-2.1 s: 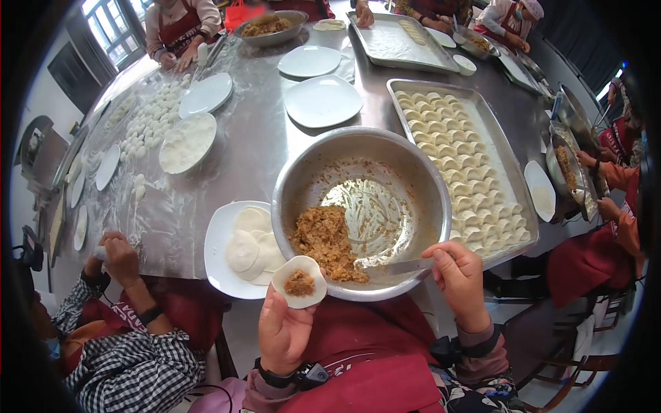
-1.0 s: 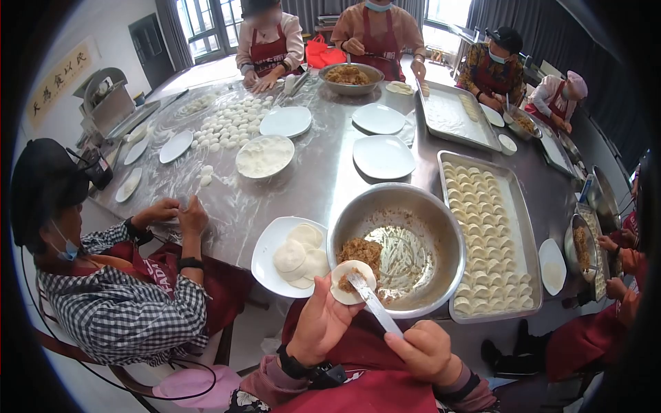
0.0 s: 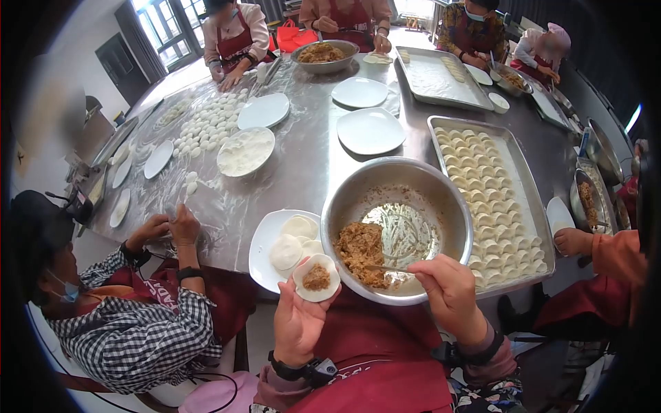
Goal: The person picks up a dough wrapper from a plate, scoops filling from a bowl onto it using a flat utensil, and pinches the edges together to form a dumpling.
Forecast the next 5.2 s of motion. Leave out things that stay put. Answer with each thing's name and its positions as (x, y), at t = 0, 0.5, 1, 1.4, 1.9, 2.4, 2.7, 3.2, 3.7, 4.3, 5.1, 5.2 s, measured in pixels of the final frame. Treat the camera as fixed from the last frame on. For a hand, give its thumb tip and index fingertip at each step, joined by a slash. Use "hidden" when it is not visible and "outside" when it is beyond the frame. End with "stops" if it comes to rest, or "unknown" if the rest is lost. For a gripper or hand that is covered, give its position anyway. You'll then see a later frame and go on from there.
flat metal filling spatula: (395, 268) (384, 265) (362, 268) (455, 243) stops
dumpling wrapper with filling: (316, 278) (305, 289) (307, 295) (285, 302) (302, 298) (313, 299) (313, 303) (347, 295) (381, 303) (389, 309) (385, 315) (387, 315)
left hand: (276, 280)/(309, 258) (266, 292)/(296, 269) (268, 298)/(301, 273) (230, 316)/(274, 282) (256, 306)/(291, 278) (272, 303)/(305, 280) (273, 306)/(305, 284) (300, 294)/(341, 272) (334, 296)/(380, 281) (391, 320)/(394, 290) (388, 330)/(386, 295) (388, 328)/(384, 295)
right hand: (420, 273)/(416, 268) (399, 264)/(397, 260) (366, 268)/(368, 265) (426, 299)/(423, 292) (412, 295)/(398, 306) (441, 261)/(440, 258) (446, 256)/(453, 235) (455, 224)/(458, 204) (422, 315)/(422, 311) (399, 316)/(402, 312) (406, 317)/(407, 307) (406, 317)/(410, 308)

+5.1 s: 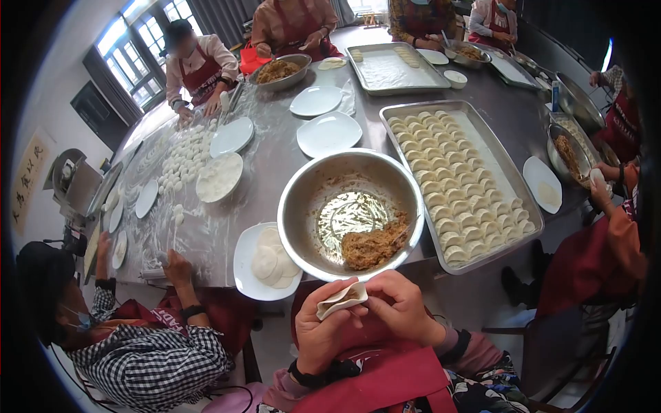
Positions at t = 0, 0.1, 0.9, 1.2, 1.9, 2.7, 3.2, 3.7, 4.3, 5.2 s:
left hand: (345, 312)/(338, 280) (346, 312)/(338, 281) (354, 311)/(350, 287) (353, 309)/(351, 287) (348, 310)/(351, 290) (354, 313)/(356, 292) (351, 313)/(341, 282) (348, 311)/(347, 284) (340, 306)/(338, 280) (340, 308)/(337, 284)
right hand: (366, 300)/(364, 290) (365, 300)/(365, 290) (365, 302)/(371, 282) (365, 299)/(366, 292) (360, 307)/(363, 299) (359, 308)/(363, 301) (360, 307)/(362, 300) (355, 302)/(357, 300) (353, 305)/(354, 298) (349, 306)/(348, 299)

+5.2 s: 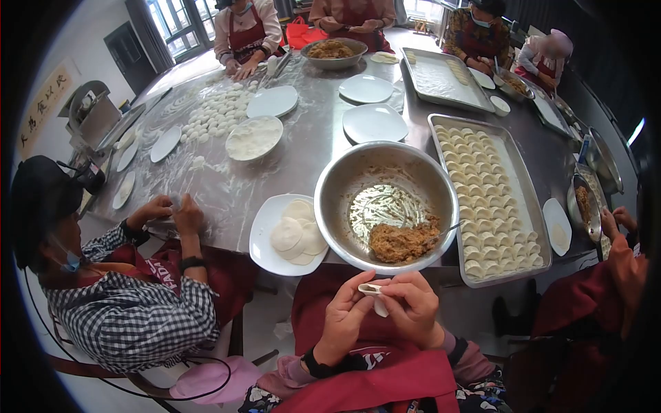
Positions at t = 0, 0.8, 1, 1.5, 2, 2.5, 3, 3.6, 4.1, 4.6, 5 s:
dumpling wrapper with filling: (374, 295) (376, 299) (376, 296) (379, 295) (379, 297) (381, 304) (395, 300) (397, 299) stops
left hand: (371, 297)/(373, 272) (376, 301)/(372, 268) (370, 298)/(370, 272) (376, 299)/(378, 272) (378, 309)/(376, 277) (377, 307)/(366, 269) (389, 303)/(391, 281) (400, 303)/(397, 285) (398, 307)/(391, 278) (373, 298)/(389, 274) (360, 292)/(391, 273)
right hand: (381, 296)/(384, 288) (381, 297)/(384, 289) (379, 294)/(384, 288) (381, 290)/(386, 281) (380, 292)/(383, 287) (375, 307)/(366, 284) (392, 304)/(385, 282) (399, 301)/(397, 296) (396, 296)/(394, 286) (394, 291)/(392, 281) (402, 288)/(396, 275)

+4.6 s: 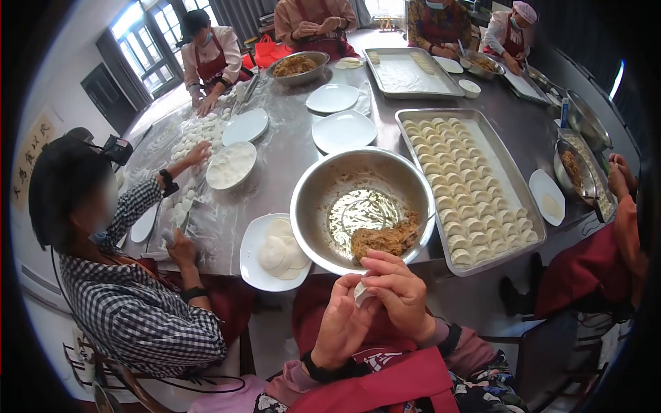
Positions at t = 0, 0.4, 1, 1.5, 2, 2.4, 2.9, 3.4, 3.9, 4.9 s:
dumpling wrapper with filling: (362, 293) (364, 294) (362, 291) (354, 298) (351, 306) (357, 304) (364, 301) (380, 286) (402, 284) (586, 177)
left hand: (342, 298)/(359, 274) (329, 294)/(360, 273) (319, 287)/(359, 270) (328, 283)/(371, 271) (337, 282)/(382, 278) (344, 284)/(388, 284) (346, 283)/(391, 283) (338, 265)/(388, 263) (353, 265)/(398, 258) (319, 289)/(341, 267)
right hand: (368, 290)/(363, 280) (373, 286)/(365, 275) (367, 289)/(362, 275) (367, 294)/(357, 288) (366, 304)/(359, 299) (368, 306)/(367, 303) (375, 308)/(373, 303) (382, 289)/(377, 271) (400, 289)/(408, 255) (529, 195)/(528, 188)

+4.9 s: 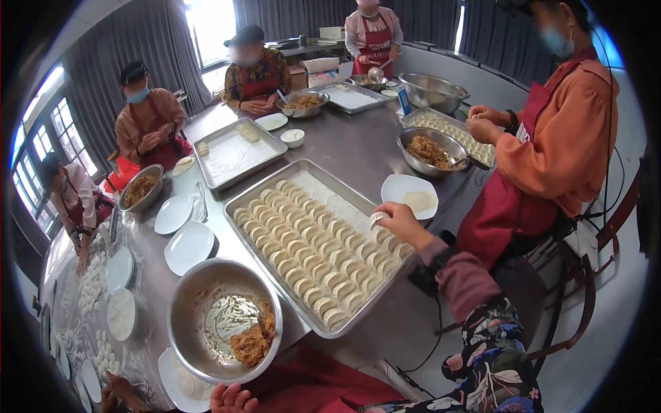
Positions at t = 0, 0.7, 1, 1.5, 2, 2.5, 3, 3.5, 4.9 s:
dumpling wrapper with filling: (378, 219) (367, 224) (367, 222) (363, 226) (355, 238) stops
left hand: (212, 409)/(222, 385) (226, 396)/(235, 379) (224, 396)/(232, 380) (217, 398)/(225, 383) (191, 407)/(193, 397) (176, 385)/(169, 379) (180, 378)/(180, 374) (182, 386)/(180, 384) (173, 380)/(170, 379)
right hand: (377, 219)/(374, 212) (371, 227)/(364, 223) (373, 226)/(368, 221) (370, 226)/(365, 223) (372, 222)/(370, 223) (336, 276)/(326, 274) (333, 345)/(324, 342) (330, 350)/(320, 347) (340, 359)/(333, 357)

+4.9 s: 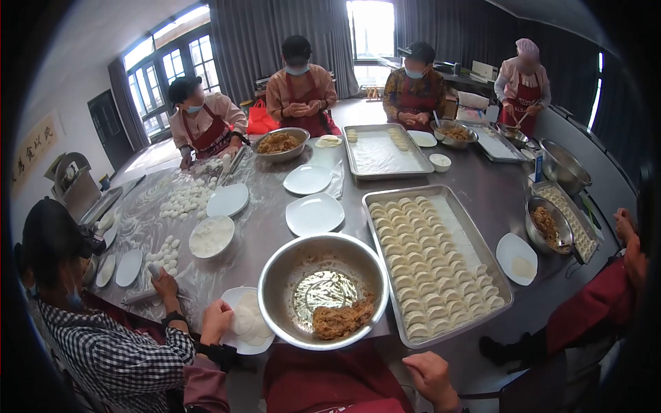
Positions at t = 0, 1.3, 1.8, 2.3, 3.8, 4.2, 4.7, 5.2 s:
flat metal filling spatula: (370, 322) (350, 316) (360, 322) (360, 326) (368, 291) (379, 292) (381, 299) (356, 299)
plain round dough wrapper: (238, 318) (237, 323) (217, 312) (229, 323) (234, 345) (240, 346) (250, 346) (266, 338)
left hand: (230, 314)/(227, 311) (226, 328)/(230, 314) (190, 314)/(215, 298) (205, 321)/(220, 308) (223, 346)/(226, 336) (228, 347)/(232, 336) (237, 348)/(240, 335) (244, 337)/(262, 324)
right hand: (410, 366)/(408, 361) (351, 320)/(354, 316) (372, 321)/(370, 318) (373, 328)/(371, 324) (382, 276)/(383, 276) (392, 279)/(390, 281) (389, 286)/(389, 289) (382, 283)/(376, 288)

